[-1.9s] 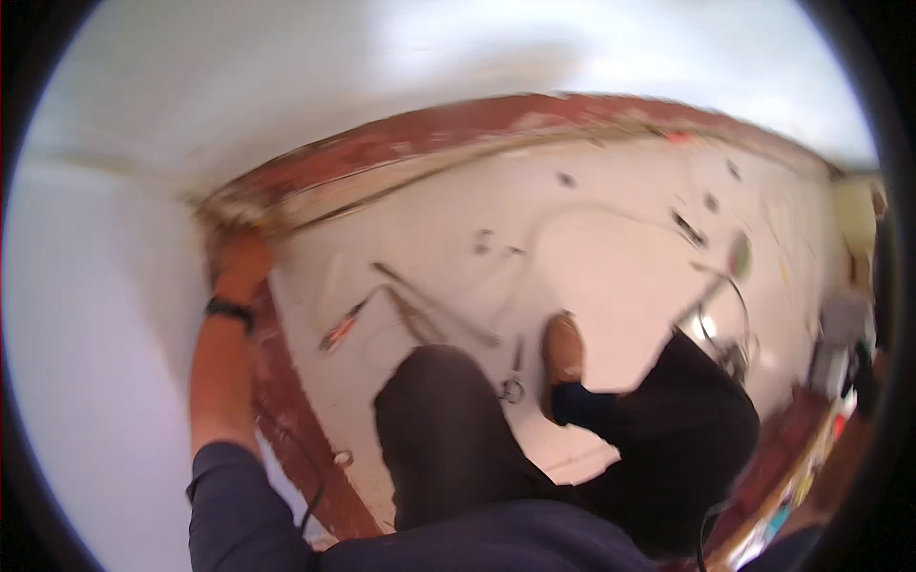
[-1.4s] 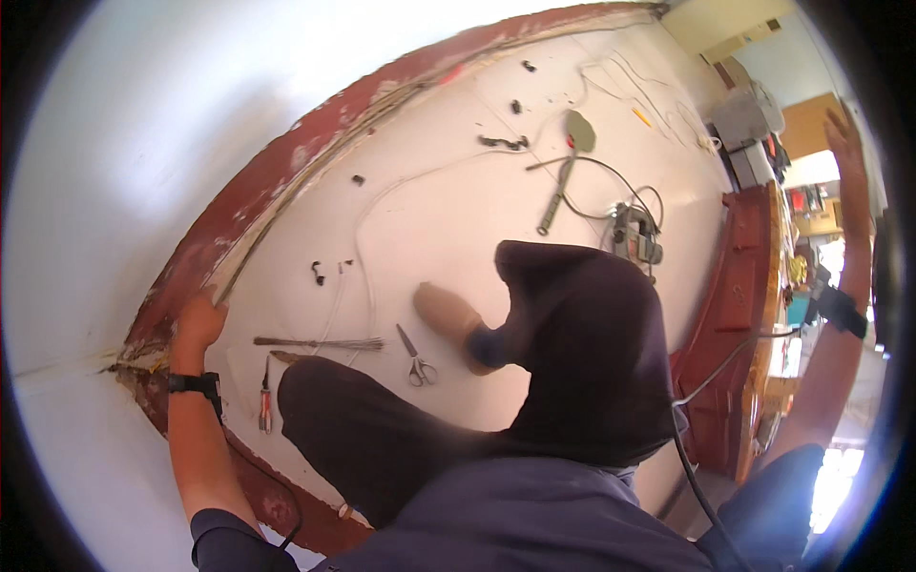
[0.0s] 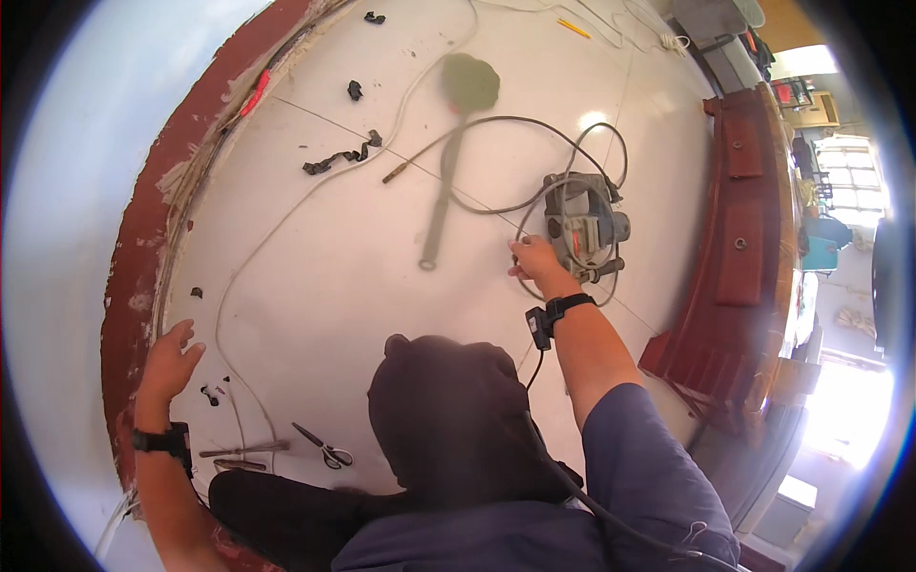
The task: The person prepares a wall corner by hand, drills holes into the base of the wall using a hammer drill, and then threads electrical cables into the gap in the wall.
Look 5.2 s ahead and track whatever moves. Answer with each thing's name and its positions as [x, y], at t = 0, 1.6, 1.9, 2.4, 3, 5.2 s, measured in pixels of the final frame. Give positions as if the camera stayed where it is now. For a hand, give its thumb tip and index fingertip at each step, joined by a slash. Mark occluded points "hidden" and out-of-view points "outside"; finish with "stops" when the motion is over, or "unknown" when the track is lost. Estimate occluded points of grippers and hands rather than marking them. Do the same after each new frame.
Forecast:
grey drill power cord with plug: [532, 214] [816, 278] [845, 292] [817, 375] [871, 304] hidden
left hand: [201, 342]/[191, 315] [686, 414]/[641, 359] [743, 350]/[705, 322] [741, 123]/[746, 145] unknown
right hand: [519, 240]/[529, 240] [812, 307]/[809, 309] [816, 335]/[819, 332] [758, 498]/[767, 489] [833, 383]/[808, 394] unknown

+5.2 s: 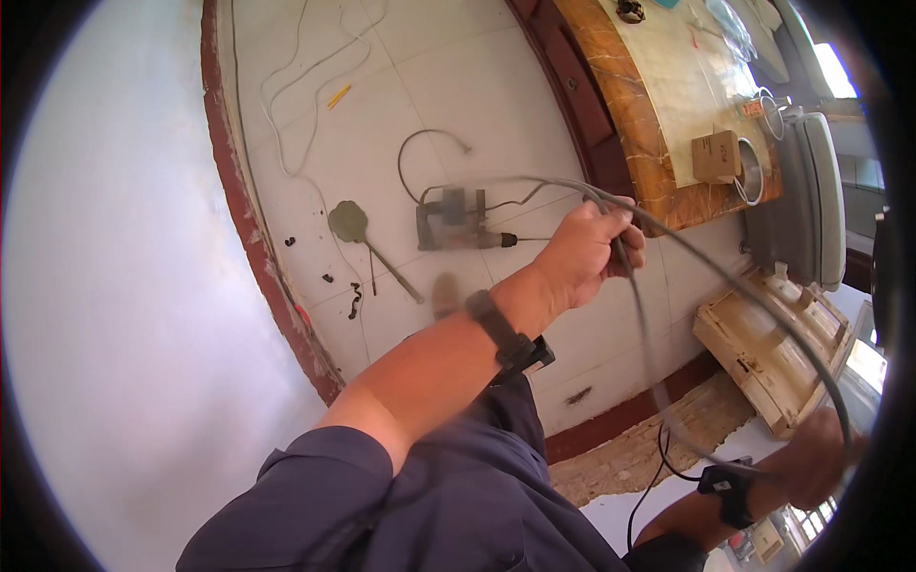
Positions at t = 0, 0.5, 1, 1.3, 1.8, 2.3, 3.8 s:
grey drill power cord with plug: [701, 257] [540, 373] [466, 349] [485, 364] [547, 375] [527, 383] [665, 390]
left hand: [617, 210]/[624, 212] [407, 301]/[425, 310] [370, 304]/[362, 296] [494, 303]/[508, 319] [521, 417]/[513, 411] [559, 270]/[569, 284] [529, 141]/[527, 152]
right hand: [840, 436]/[831, 405] [679, 336]/[670, 323] [574, 319]/[558, 311] [485, 384]/[473, 387] [562, 270]/[541, 275] [555, 455]/[532, 442] [699, 451]/[694, 442]

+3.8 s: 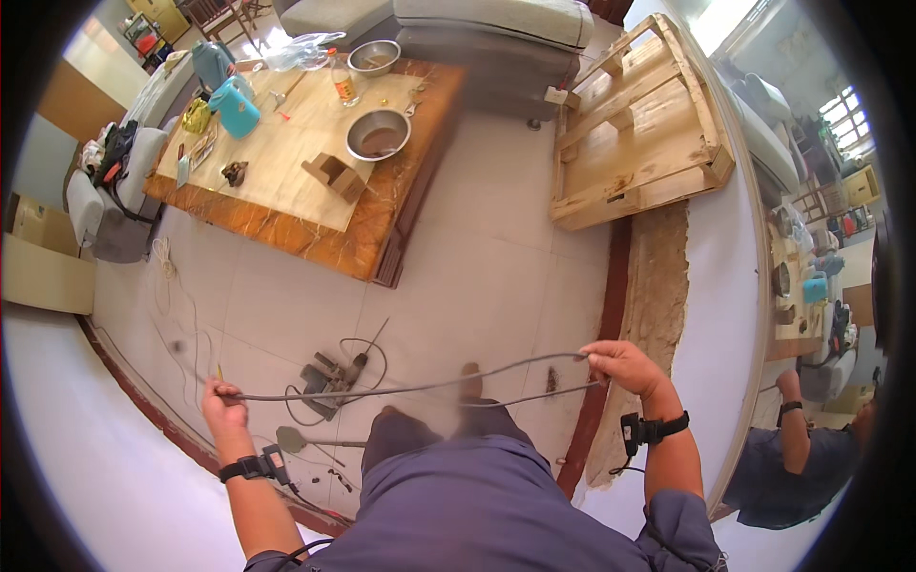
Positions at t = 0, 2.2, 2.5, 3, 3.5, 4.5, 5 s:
grey drill power cord with plug: [422, 386] [473, 227] [489, 221] [483, 213] [489, 209] [382, 365] [382, 365]
white socket with red-blue wire: [555, 96] [549, 106] [537, 120] [540, 103] [540, 98] [548, 112] [548, 112]
left hand: [209, 372]/[211, 378] [565, 116]/[569, 126] [547, 116]/[544, 127] [545, 110]/[541, 122] [544, 107]/[539, 118] [527, 201]/[514, 209] [523, 305]/[520, 317]
right hand: [588, 357]/[577, 355] [552, 113]/[560, 111] [547, 123]/[547, 128] [554, 111]/[553, 117] [554, 107]/[548, 108] [557, 127]/[554, 117] [543, 206]/[538, 201]

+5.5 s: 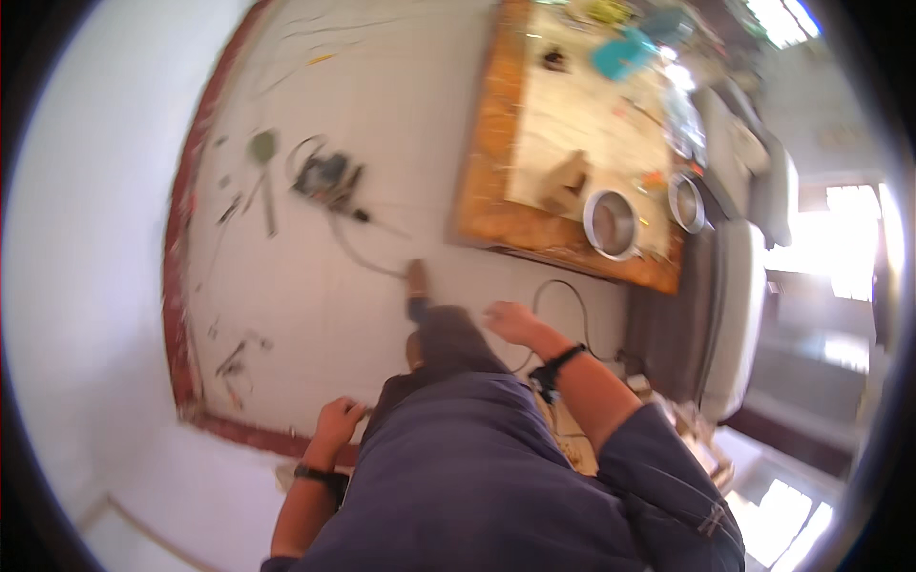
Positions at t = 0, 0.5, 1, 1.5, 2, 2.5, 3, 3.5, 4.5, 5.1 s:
grey and blue hammer drill: [328, 182] [328, 182] [328, 182] [328, 182] [328, 182] [328, 182] [328, 195] [318, 203] [277, 176] [213, 290]
left hand: [362, 405]/[355, 409] [314, 311]/[307, 321] [268, 252]/[265, 263] [242, 216]/[237, 222] [292, 199]/[295, 195] [303, 194]/[309, 191] [299, 209]/[304, 209] [283, 231]/[298, 235] [267, 209]/[274, 191] [168, 303]/[170, 281]
right hand: [481, 319]/[483, 316] [453, 286]/[457, 289] [405, 261]/[410, 267] [334, 232]/[343, 236] [401, 234]/[407, 236] [411, 251]/[416, 252] [413, 251]/[417, 250] [407, 256]/[412, 256] [353, 238]/[353, 245] [252, 251]/[251, 270]

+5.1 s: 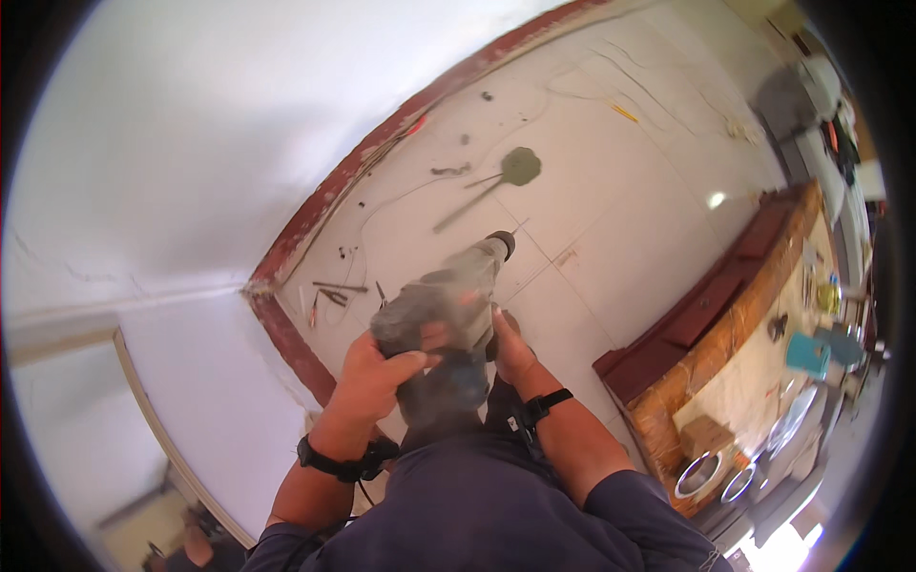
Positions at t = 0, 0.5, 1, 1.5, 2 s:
grey and blue hammer drill: [444, 322] [374, 370] [338, 396] [333, 383] [324, 349]
left hand: [424, 357]/[429, 312] [329, 420]/[330, 397] [324, 437]/[328, 431] [328, 422]/[332, 416] [326, 373]/[330, 375]
right hand: [498, 302]/[474, 305] [407, 345]/[421, 341] [350, 367]/[366, 354] [330, 349]/[340, 334] [321, 324]/[326, 310]

